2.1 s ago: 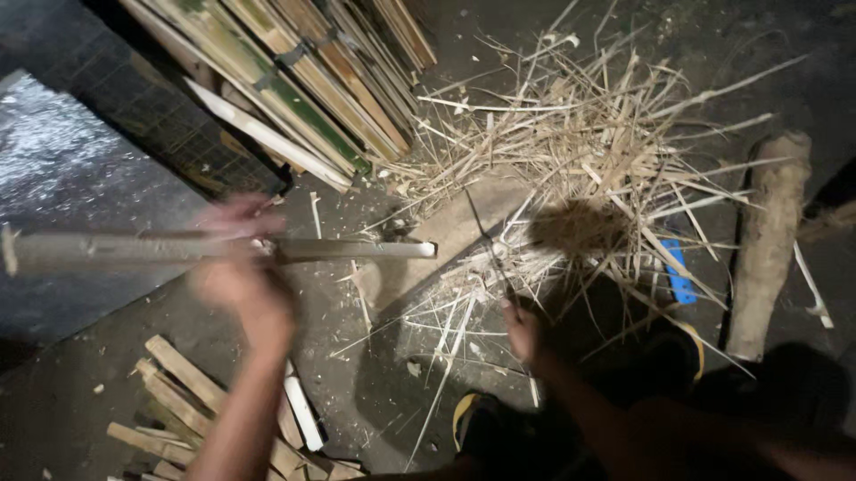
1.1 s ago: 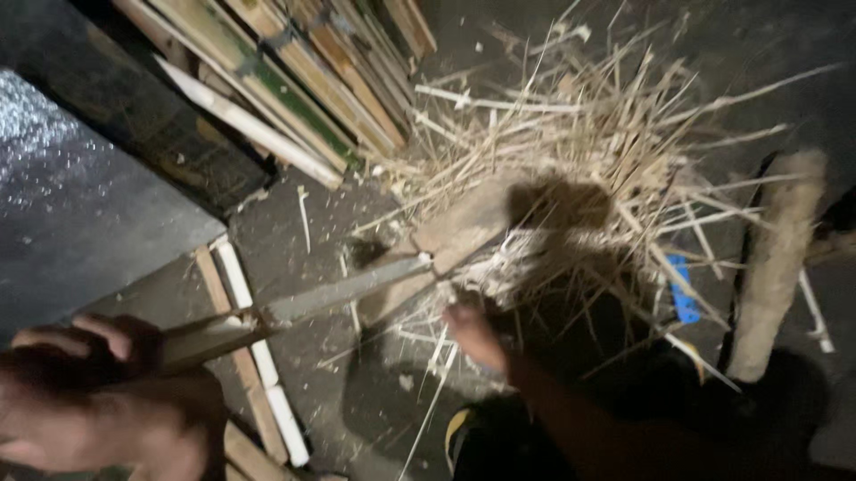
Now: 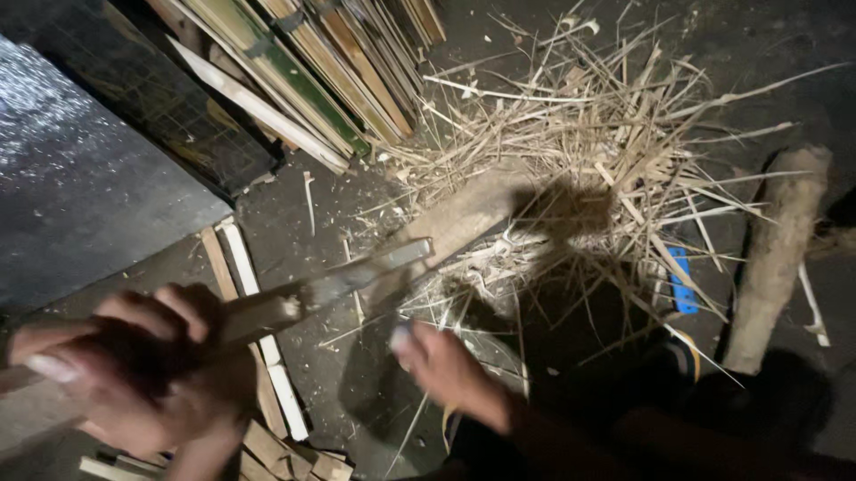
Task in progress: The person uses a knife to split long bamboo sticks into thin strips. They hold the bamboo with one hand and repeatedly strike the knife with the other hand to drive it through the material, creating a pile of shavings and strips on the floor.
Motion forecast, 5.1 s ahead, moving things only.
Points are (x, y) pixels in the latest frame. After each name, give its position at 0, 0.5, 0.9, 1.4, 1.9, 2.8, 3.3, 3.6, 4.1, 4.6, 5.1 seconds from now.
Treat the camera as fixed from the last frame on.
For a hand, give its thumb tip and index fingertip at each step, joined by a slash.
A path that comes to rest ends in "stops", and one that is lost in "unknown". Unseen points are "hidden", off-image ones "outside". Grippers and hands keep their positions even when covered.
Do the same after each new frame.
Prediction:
long knife with blue handle: (381, 307) (429, 234) (436, 257) (441, 253) (422, 341) (411, 312) (415, 330) (423, 280) (447, 260) (451, 257) (454, 243)
bamboo slat: (281, 306) (270, 300) (259, 299) (253, 280) (268, 311) (267, 290) (262, 283) (270, 270) (265, 266) (261, 226) (241, 198)
left hand: (74, 361)/(85, 327) (159, 318)/(134, 334) (126, 310)/(127, 307) (22, 366)/(107, 336) (128, 327)/(168, 355) (65, 301)/(109, 314) (166, 295)/(174, 279) (180, 267)/(167, 271) (166, 247)/(114, 231) (140, 199)/(105, 188) (299, 176)/(259, 181)
right hand: (404, 337)/(410, 347) (436, 289)/(442, 300) (439, 298)/(444, 309) (468, 307)/(471, 319) (433, 363)/(440, 379) (437, 335)/(443, 351) (441, 355)/(441, 369) (443, 315)/(441, 333) (471, 301)/(473, 304) (459, 293)/(465, 307) (480, 296)/(482, 314)

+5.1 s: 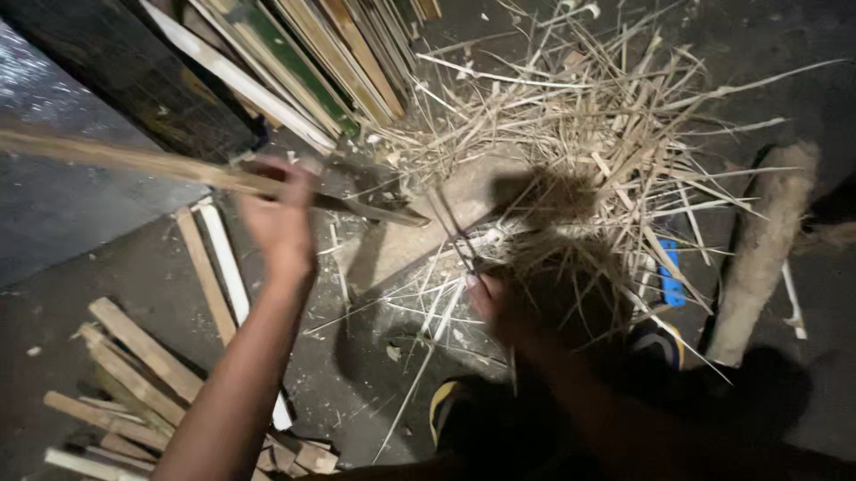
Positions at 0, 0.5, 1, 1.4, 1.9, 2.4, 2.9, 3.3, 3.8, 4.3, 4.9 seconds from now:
long knife with blue handle: (451, 230) (459, 229) (461, 240) (464, 242) (456, 237) (460, 275) (199, 306) (442, 311) (418, 277) (423, 268) (454, 252)
bamboo slat: (227, 178) (198, 289) (159, 386) (159, 386) (159, 386) (159, 386) hidden hidden hidden hidden hidden
bamboo slat with nodes: (217, 301) (217, 301) (217, 301) (208, 296) (49, 251) (150, 268) (348, 407) (326, 396) (303, 401) (295, 346) (356, 328)
left hand: (291, 156)/(247, 161) (269, 324)/(262, 330) (219, 381)/(202, 395) (263, 365)/(254, 367) (176, 295)/(187, 270) (167, 229)/(188, 229) (152, 472)/(97, 447) (177, 446)/(120, 443) (159, 450)/(125, 436) (167, 407)/(132, 403) (234, 365)/(186, 390)
right hand: (476, 285)/(477, 302) (479, 295)/(481, 314) (488, 303)/(493, 327) (490, 305)/(493, 326) (489, 312)/(491, 329) (486, 348)/(492, 333) (424, 416)/(428, 383) (439, 356)/(445, 342) (434, 307)/(446, 294) (437, 305)/(445, 295) (467, 313)/(466, 301)

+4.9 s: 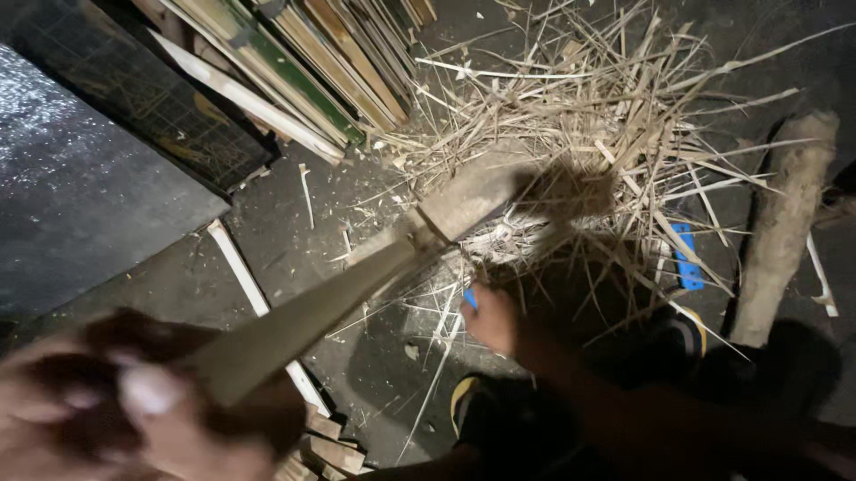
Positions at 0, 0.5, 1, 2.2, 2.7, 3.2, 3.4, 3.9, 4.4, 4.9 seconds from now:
long knife with blue handle: (444, 243) (411, 401) (203, 320) (447, 251) (271, 263) (400, 312) (414, 318) (454, 277) (444, 278) (411, 333)
bamboo slat with nodes: (294, 327) (340, 369) (290, 354) (224, 307) (278, 389) (246, 328) (252, 324) (241, 309) (236, 293) (244, 311)
left hand: (191, 368)/(156, 394) (259, 407)/(203, 434) (73, 406)/(115, 405) outside/(69, 373) outside outside/(89, 419) outside/(79, 407) outside/(44, 400) outside/(34, 361) (161, 351)/(57, 359)
right hand: (460, 302)/(460, 290) (416, 392)/(420, 380) (416, 365)/(417, 349) (480, 298)/(481, 288) (424, 419)/(424, 432) (425, 337)/(432, 347) (438, 343)/(450, 357) (451, 298)/(455, 310) (448, 297)/(443, 294) (444, 349)/(446, 370)

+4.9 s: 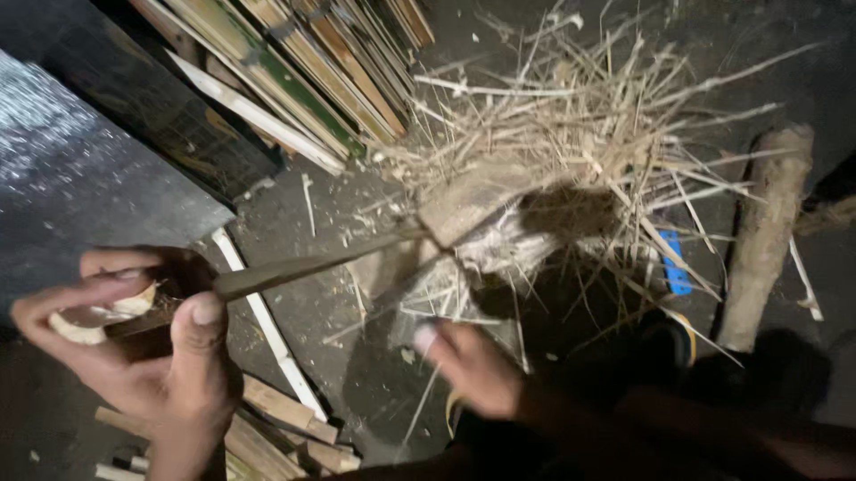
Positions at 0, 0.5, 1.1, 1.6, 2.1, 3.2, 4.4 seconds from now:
long knife with blue handle: (408, 321) (400, 308) (444, 250) (334, 259) (287, 218) (520, 237) (377, 299)
bamboo slat with nodes: (261, 277) (245, 265) (233, 271) (238, 267) (211, 252) (344, 267) (239, 285)
left hand: (197, 289)/(114, 289) (165, 257)/(71, 251) (142, 252)/(63, 261) (168, 261)/(79, 283) (106, 247)/(33, 245) (351, 247)/(360, 242) (56, 314)/(80, 319)
right hand: (438, 335)/(440, 357) (430, 326)/(434, 341) (474, 290)/(476, 304) (401, 333)/(401, 348) (422, 314)/(429, 329) (527, 291)/(524, 312) (403, 314)/(414, 332)

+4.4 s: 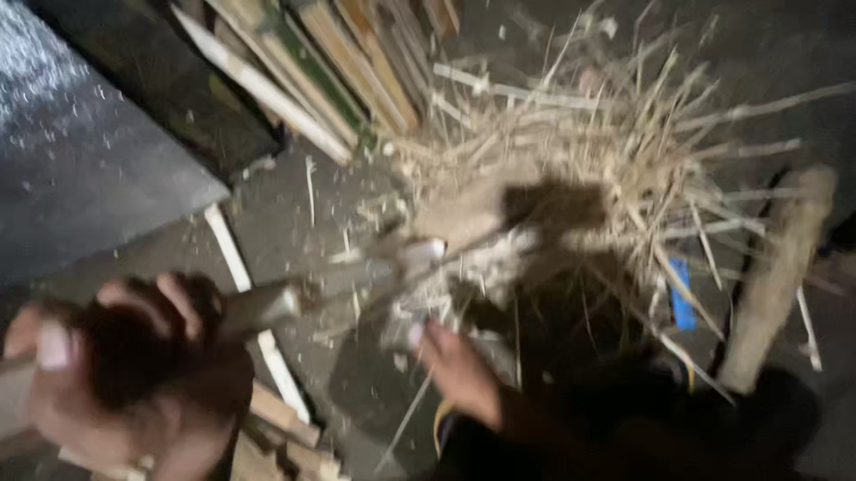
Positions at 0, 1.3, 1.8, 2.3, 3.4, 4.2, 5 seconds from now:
long knife with blue handle: (395, 307) (391, 307) (348, 299) (462, 252) (441, 251) (335, 257) (441, 265)
bamboo slat with nodes: (267, 303) (278, 302) (281, 300) (282, 279) (263, 297) (249, 277) (235, 277)
left hand: (65, 331)/(91, 337) (45, 343)/(132, 337) (36, 358)/(130, 344) (33, 355)/(131, 310) (38, 294)/(103, 297) (19, 286)/(75, 290) (99, 259)/(51, 232)
right hand: (421, 327)/(429, 345) (428, 337)/(427, 348) (432, 351)/(434, 345) (463, 306)/(464, 314) (445, 310)/(450, 320) (425, 332)/(430, 340) (453, 322)/(448, 326)

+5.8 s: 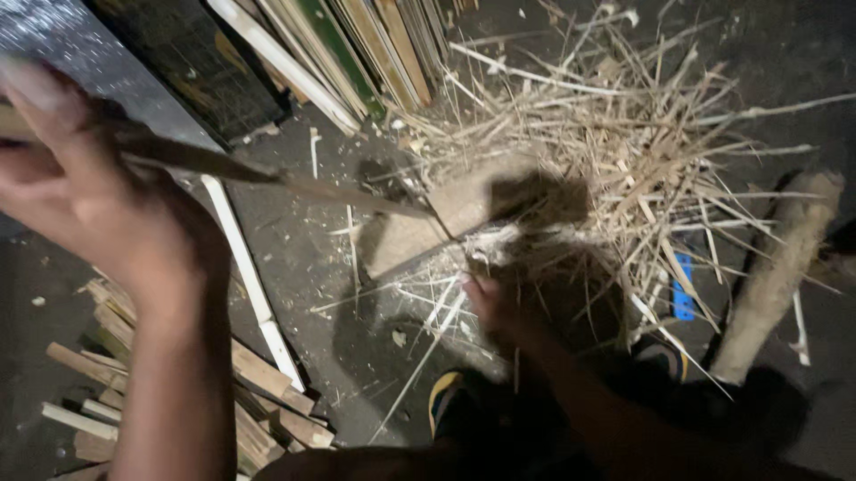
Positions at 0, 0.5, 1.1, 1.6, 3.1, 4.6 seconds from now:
long knife with blue handle: (443, 227) (452, 229) (446, 240) (448, 235) (447, 136) (430, 291)
bamboo slat with nodes: (234, 170) (167, 164) (134, 391) (134, 391) (134, 391) hidden
pale bamboo slat: (254, 285) (254, 285) (254, 285) (212, 272) (325, 259) (318, 254)
left hand: (63, 106)/(17, 80) (308, 197)/(312, 200) (257, 348)/(244, 346) (263, 316)/(266, 327) (170, 141)/(213, 182) (181, 236)/(149, 220)
right hand: (471, 286)/(468, 287) (476, 299)/(474, 296) (478, 315)/(473, 301) (475, 304)/(473, 293) (481, 323)/(490, 300) (435, 330)/(444, 309)

